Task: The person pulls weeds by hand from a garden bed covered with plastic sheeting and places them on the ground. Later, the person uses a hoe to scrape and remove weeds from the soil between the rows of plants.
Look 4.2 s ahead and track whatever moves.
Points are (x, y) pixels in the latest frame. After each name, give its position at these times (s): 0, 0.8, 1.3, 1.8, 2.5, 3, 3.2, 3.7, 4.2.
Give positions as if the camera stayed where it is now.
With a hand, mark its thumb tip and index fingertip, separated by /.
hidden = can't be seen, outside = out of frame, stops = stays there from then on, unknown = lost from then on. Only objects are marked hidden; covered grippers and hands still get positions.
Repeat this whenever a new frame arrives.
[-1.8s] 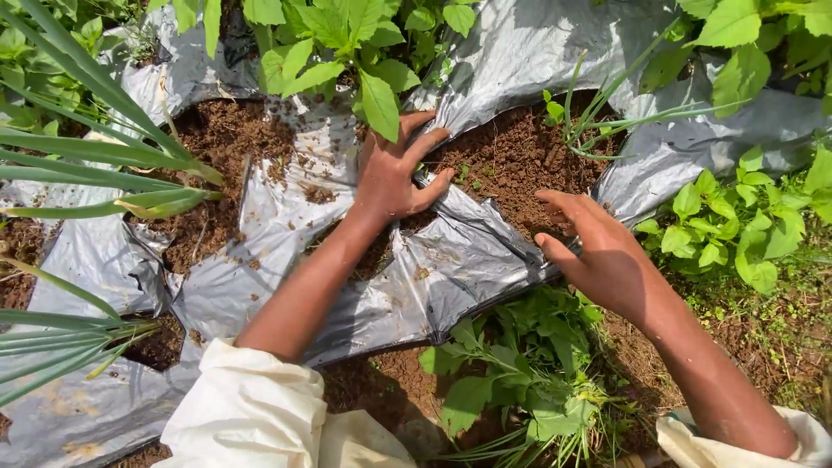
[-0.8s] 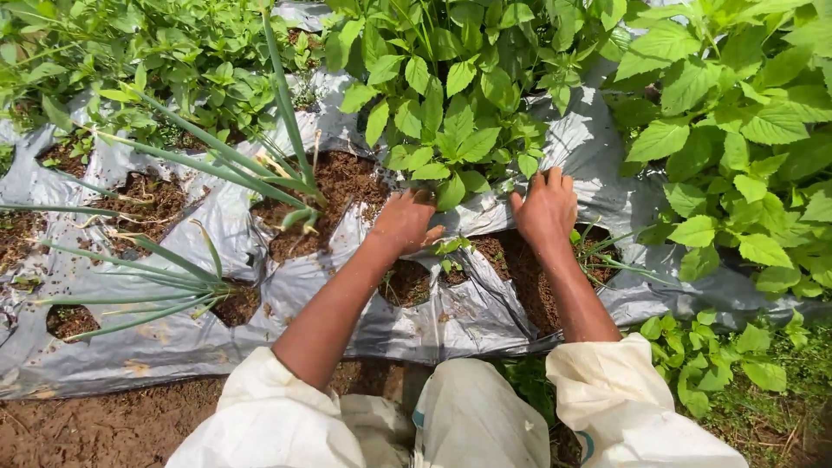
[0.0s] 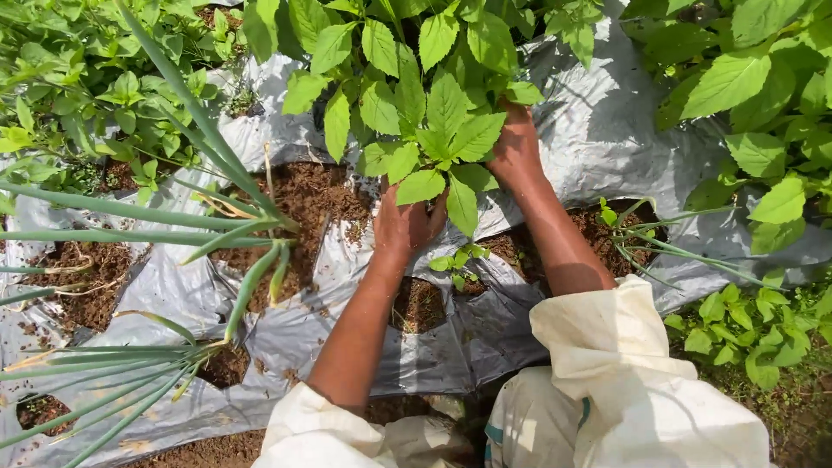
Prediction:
small leafy weed with roots: (516, 91) (544, 120) (623, 78) (569, 108) (563, 113) (561, 115) (562, 118) (591, 110) (669, 270)
broad-leaved weed: (435, 153) (435, 153) (435, 153) (433, 143) (366, 173) (372, 172) (373, 171) (363, 186) (335, 250)
left hand: (447, 198)/(426, 195) (445, 200)/(427, 219) (446, 198)/(423, 206) (513, 185)/(512, 152) (459, 163)/(424, 187) (433, 167)/(436, 191) (430, 170)/(434, 197) (435, 186)/(424, 210) (414, 235)/(399, 259)
right hand: (496, 140)/(503, 149) (520, 131)/(505, 152) (590, 74)/(579, 73) (552, 117)/(548, 150) (549, 124)/(545, 123) (547, 131)/(541, 148) (548, 131)/(552, 123) (564, 115)/(558, 143) (635, 295)/(666, 273)

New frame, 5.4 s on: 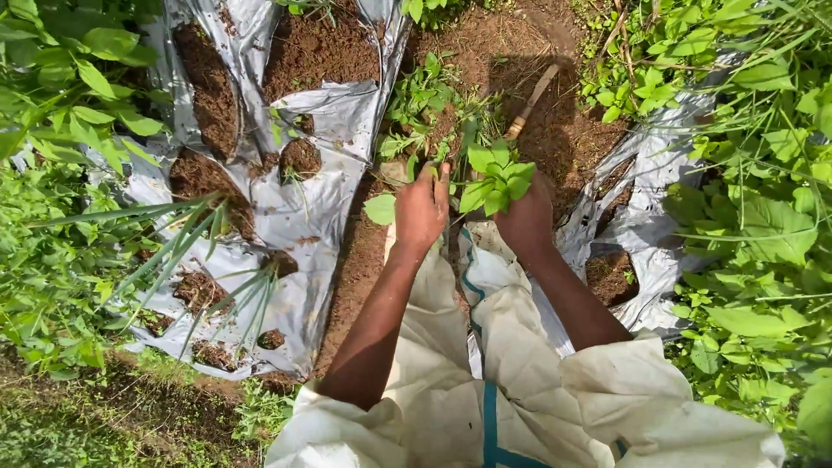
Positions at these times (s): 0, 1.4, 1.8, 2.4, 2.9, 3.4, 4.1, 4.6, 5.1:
sickle with wooden handle: (536, 96) (536, 96) (536, 96) (527, 158) (514, 160) (495, 171) (522, 218) outside hidden
bundle of pulled weeds and soil: (442, 114) (442, 114) (442, 114) (442, 114) (471, 143) (480, 152) (478, 127) (390, 193) outside
left hand: (444, 174)/(436, 174) (445, 98)/(431, 81) (461, 96)/(436, 67) (480, 116)/(456, 80) (476, 113)/(458, 93) (475, 135)/(465, 106) (469, 169)/(442, 129) (347, 298)/(316, 234) unknown
right hand: (505, 194)/(517, 164) (535, 133)/(538, 127) (523, 114)/(525, 113) (520, 171)/(519, 173) (503, 175)/(514, 169) (488, 171)/(501, 167) (510, 213)/(520, 191) (500, 427)/(505, 365) outside

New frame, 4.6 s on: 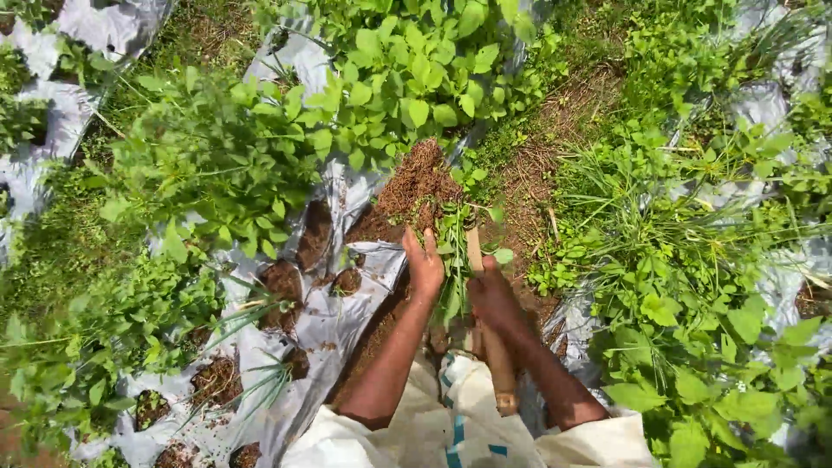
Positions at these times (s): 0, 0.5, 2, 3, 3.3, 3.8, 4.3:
sickle with wooden handle: (481, 286) (408, 334) outside outside outside outside outside
bundle of pulled weeds and soil: (439, 214) (321, 209) outside outside outside outside outside
left hand: (426, 229)/(410, 227) (314, 241)/(305, 238) outside outside outside outside outside
right hand: (471, 282)/(473, 269) (409, 300)/(407, 272) outside outside outside outside outside

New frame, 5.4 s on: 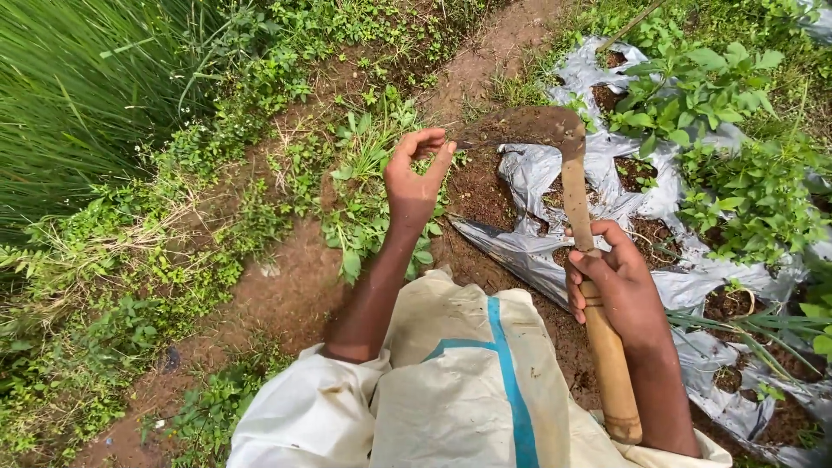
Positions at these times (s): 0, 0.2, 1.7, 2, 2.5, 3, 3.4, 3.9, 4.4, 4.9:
sickle with wooden handle: (584, 247) (583, 252) (545, 251) (538, 248) (532, 247) (573, 258) (606, 276) (598, 331) (564, 393) (604, 378)
left hand: (450, 145)/(443, 134) (444, 145)/(439, 140) (465, 148)/(471, 136) (456, 146)/(462, 140) (440, 160)/(442, 157) (358, 121)/(366, 114) (373, 205)/(369, 191) (331, 177)/(337, 184) (344, 265)/(348, 266) (389, 245)/(384, 245)
right hand: (575, 256)/(575, 236) (574, 265)/(574, 243) (541, 256)/(539, 241) (530, 254)/(530, 241) (525, 245)/(529, 232) (565, 254)/(564, 246) (598, 272)/(600, 269) (590, 323)/(592, 326) (563, 394)/(556, 405) (597, 377)/(599, 376)

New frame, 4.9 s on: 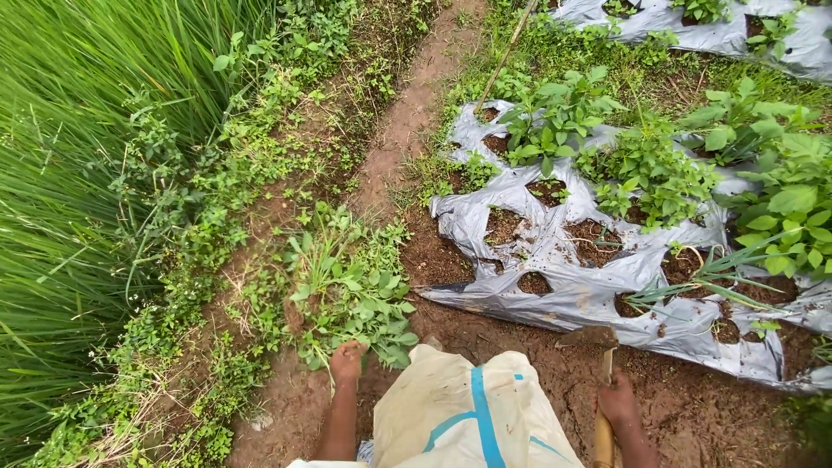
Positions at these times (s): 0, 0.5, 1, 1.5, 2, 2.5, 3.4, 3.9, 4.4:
sickle with wooden handle: (606, 383) outside outside outside outside outside outside outside outside
left hand: (363, 344)/(359, 345) (405, 342)/(409, 344) (505, 314)/(508, 323) (591, 296)/(588, 301) (757, 329)/(733, 323) (773, 339)/(757, 340) outside outside outside
right hand: (599, 385)/(602, 384) outside outside outside outside outside outside outside outside

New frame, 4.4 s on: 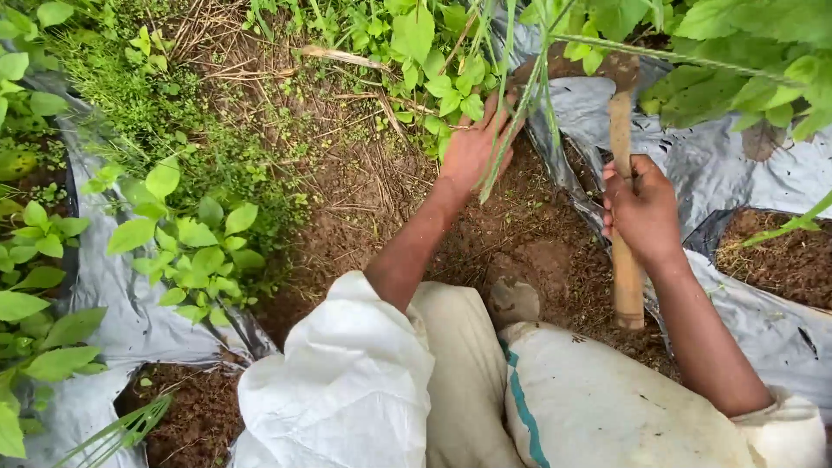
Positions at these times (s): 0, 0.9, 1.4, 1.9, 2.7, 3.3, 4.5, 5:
sickle with wooden handle: (623, 169) (596, 175) (557, 161) (543, 181) (553, 195) (620, 157) (583, 203) (599, 185)
bunch of long grass blades: (520, 91) (520, 91) (520, 91) (520, 91) (520, 91) (441, 81) (563, 37) (459, 60)
left hand: (511, 146)/(524, 106) (452, 129)/(449, 118) (454, 129)/(447, 123) (456, 128)/(446, 132) unknown
right hand: (611, 175)/(607, 175) (583, 185)/(581, 182) (546, 184)/(546, 169) (533, 203)/(536, 179) (544, 209)/(543, 189) (586, 201)/(601, 176) (571, 218)/(580, 197) (583, 204)/(587, 194)

